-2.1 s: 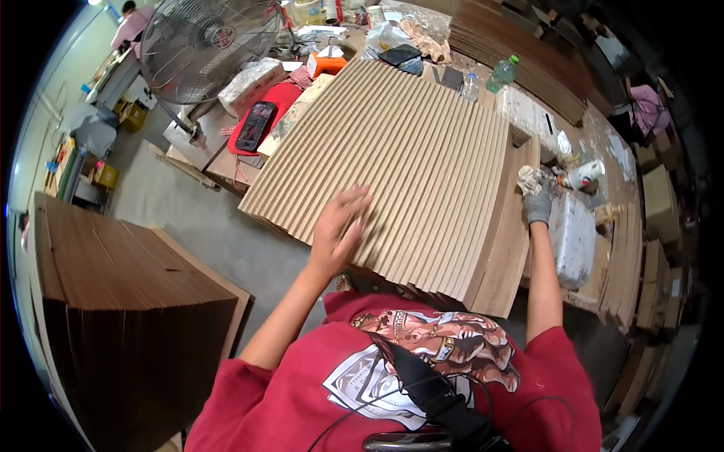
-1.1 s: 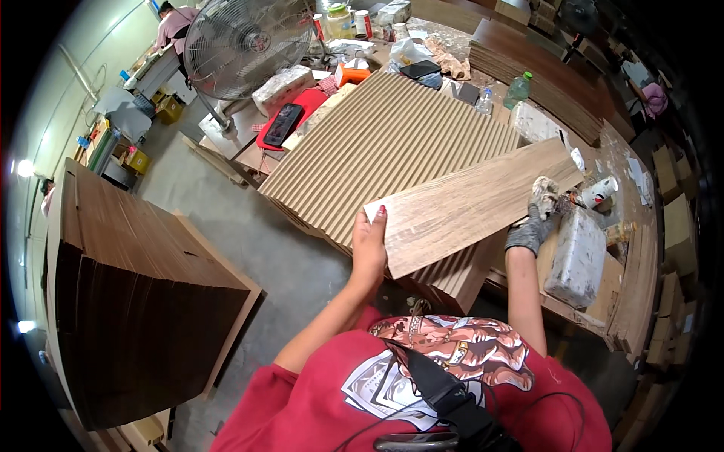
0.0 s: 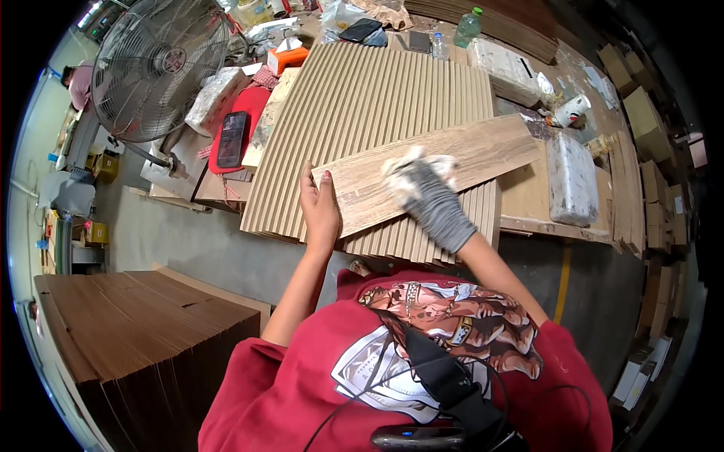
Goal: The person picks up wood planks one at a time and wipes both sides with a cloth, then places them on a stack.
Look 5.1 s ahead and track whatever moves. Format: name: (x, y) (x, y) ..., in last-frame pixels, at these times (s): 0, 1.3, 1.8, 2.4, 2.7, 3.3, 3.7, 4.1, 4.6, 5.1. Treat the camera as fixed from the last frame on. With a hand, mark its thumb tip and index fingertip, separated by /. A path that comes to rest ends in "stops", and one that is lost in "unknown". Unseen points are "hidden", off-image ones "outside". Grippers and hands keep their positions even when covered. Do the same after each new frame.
light wood plank: (432, 168) (440, 165) (441, 167) (440, 165) (440, 167) (441, 167) (446, 167) (437, 169) (446, 176) (457, 188)
stained white cloth: (413, 173) (368, 178) (501, 152) (503, 155) (493, 149) (521, 140) (536, 140) (541, 145) (562, 146) (580, 158)
left hand: (327, 176)/(316, 164) (324, 175)/(340, 170) (328, 172)/(340, 168) (332, 177)/(333, 172) (367, 199)/(350, 173) (384, 232)/(383, 183) (366, 248)/(362, 195) (359, 246)/(357, 198) (350, 239)/(361, 200) (350, 220)/(354, 208)
right hand: (404, 193)/(404, 171) (367, 193)/(356, 166) (500, 144)/(501, 133) (507, 153)/(503, 136) (493, 152)/(490, 134) (517, 144)/(520, 125) (538, 133)/(534, 127) (542, 141)/(546, 137) (557, 146)/(561, 138) (580, 151)/(586, 144)

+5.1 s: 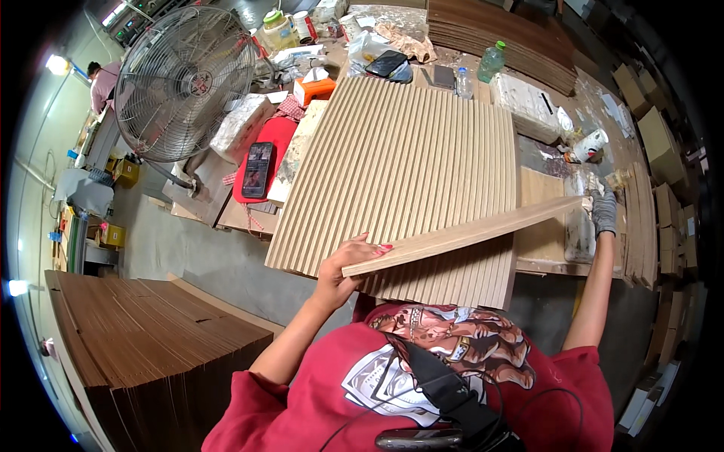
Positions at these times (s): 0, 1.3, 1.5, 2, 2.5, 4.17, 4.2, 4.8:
light wood plank: (473, 233) (468, 211) (467, 209) (464, 214) (463, 211) (436, 221) (444, 221) (443, 221)
stained white cloth: (592, 194) (479, 202) (425, 208) (563, 172) (571, 166) (511, 163) (515, 167) (471, 175)
left hand: (371, 268)/(375, 258) (358, 230)/(353, 229) (335, 225)/(343, 230) (337, 219)/(344, 240) (342, 217)/(349, 235) (328, 214)/(338, 222) (327, 215)/(337, 222) (332, 221)/(338, 220)
right hand: (592, 188)/(598, 180) (468, 205)/(469, 180) (420, 226)/(412, 199) (574, 170)/(573, 154) (579, 181)/(571, 172) (526, 176)/(528, 165) (516, 177)/(519, 166) (470, 187)/(467, 173)

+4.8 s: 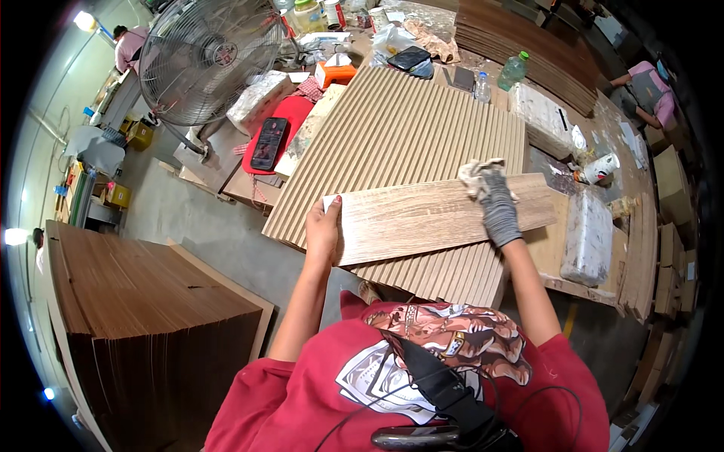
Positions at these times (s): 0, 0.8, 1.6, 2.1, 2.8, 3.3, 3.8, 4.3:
light wood plank: (446, 216) (441, 213) (450, 218) (512, 239) (590, 309) (651, 341) (663, 323) (654, 303)
stained white cloth: (481, 176) (382, 200) (543, 204) (509, 265) (550, 329) (596, 360) (613, 321) (611, 288)
left hand: (337, 198)/(343, 199) (339, 199)/(344, 199) (333, 198)/(336, 207) (351, 236)/(352, 227) (488, 230)/(489, 229) (596, 227)/(594, 223) (607, 245)/(601, 245) (581, 259)/(576, 254)
right hand: (478, 188)/(478, 174) (383, 227)/(374, 200) (539, 216)/(544, 195) (526, 252)/(523, 247) (567, 317)/(559, 311) (618, 351)/(616, 341) (625, 328)/(623, 319) (625, 295)/(619, 279)

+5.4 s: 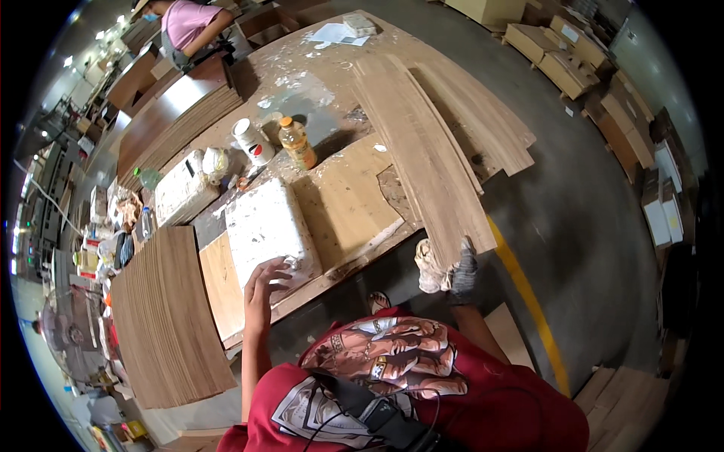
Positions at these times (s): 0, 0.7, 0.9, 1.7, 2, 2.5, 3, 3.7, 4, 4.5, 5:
light wood plank: (428, 158) (319, 173) stops
light wood plank: (201, 305) (201, 305) (201, 305) (201, 305) (201, 305) (201, 305) (181, 313) (183, 308) (184, 308) (196, 306) (194, 299)
stained white cloth: (432, 268) (441, 240) (367, 211) (303, 110) (312, 111) (377, 90) (312, 96) (291, 80) (181, 190) (183, 313) (201, 359)
orange-capped plastic bottle: (296, 144) (296, 144) (296, 144) (303, 144) (310, 142) (345, 54) (310, 129) (303, 132) stops
left hand: (265, 269)/(283, 262) (238, 300)/(253, 291) (229, 317)/(243, 306) (194, 409)/(198, 397) (197, 385)/(184, 379) (210, 377)/(183, 367) (206, 379)/(185, 370) (212, 383)/(209, 379) (214, 384)/(211, 376) (222, 384)/(210, 366) (222, 380)/(222, 372)
right hand: (464, 245)/(456, 237) (441, 197)/(430, 213) (379, 196)/(370, 193) (303, 110)/(304, 98) (308, 103)/(311, 99) (376, 74)/(364, 73) (310, 93)/(310, 85) (295, 76)/(296, 69) (183, 193)/(181, 178) (181, 311)/(180, 304) (216, 367)/(204, 361)

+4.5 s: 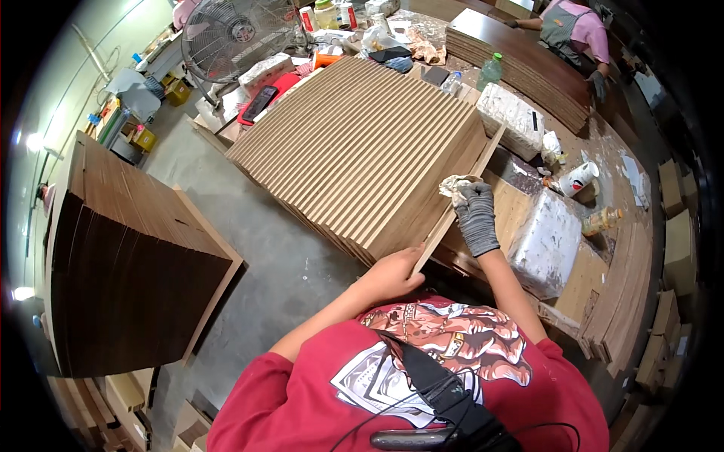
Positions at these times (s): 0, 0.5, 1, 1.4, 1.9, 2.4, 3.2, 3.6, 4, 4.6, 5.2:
light wood plank: (464, 198) (467, 191) (466, 192) (466, 196) (463, 200) (452, 207) (451, 191) (408, 185) (365, 193) (361, 192) (351, 139)
stained white cloth: (457, 189) (428, 235) (428, 231) (449, 211) (502, 146) (496, 134) (447, 202) (387, 201) (350, 197) (415, 140) (477, 114)
left hand: (419, 273)/(423, 246) (424, 270)/(419, 260) (422, 268)/(418, 250) (414, 273)/(415, 242) (413, 278)/(417, 239) (413, 271)/(419, 248) (398, 235)/(394, 229) (307, 236)/(314, 230) (278, 236)/(288, 231) (281, 233)/(292, 231) (282, 214)/(273, 199)
right hand: (461, 187)/(466, 182) (433, 256)/(433, 240) (435, 247)/(433, 238) (454, 223)/(456, 214) (503, 147)/(502, 140) (496, 131)/(492, 129) (452, 212)/(451, 200) (395, 222)/(390, 207) (362, 219)/(355, 201) (422, 152)/(417, 140) (481, 107)/(484, 100)

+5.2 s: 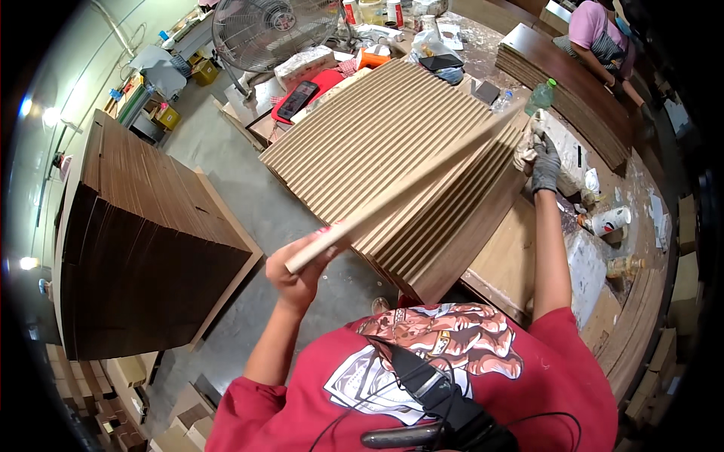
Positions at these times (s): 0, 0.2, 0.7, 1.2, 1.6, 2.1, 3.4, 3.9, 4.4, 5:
light wood plank: (419, 181) (427, 211) (431, 218) (442, 217) (474, 236) (616, 271) (630, 343) stops
light wood plank: (475, 226) (475, 226) (475, 226) (475, 226) (475, 226) (475, 226) (531, 246) (530, 267) (521, 258) (514, 259)
stained white cloth: (528, 145) (551, 164) (480, 185) (440, 249) (472, 278) (594, 305) (645, 342) (620, 239) (454, 279) (503, 234)
left hand: (329, 251)/(321, 233) (359, 282)/(369, 274) (362, 313)/(378, 288) (369, 298)/(359, 234) (387, 312)/(392, 261) (521, 348)/(540, 320) (442, 272)/(439, 247) (434, 286)/(431, 272) (437, 299)/(431, 294) (451, 314)/(460, 282)
right hand: (534, 138)/(536, 130) (556, 157)/(558, 150) (477, 197)/(473, 186) (457, 255)/(451, 246) (491, 275)/(486, 269) (595, 303)/(601, 292) (651, 333)/(648, 332) (617, 247)/(626, 236) (462, 289)/(460, 273) (506, 244)/(509, 235)

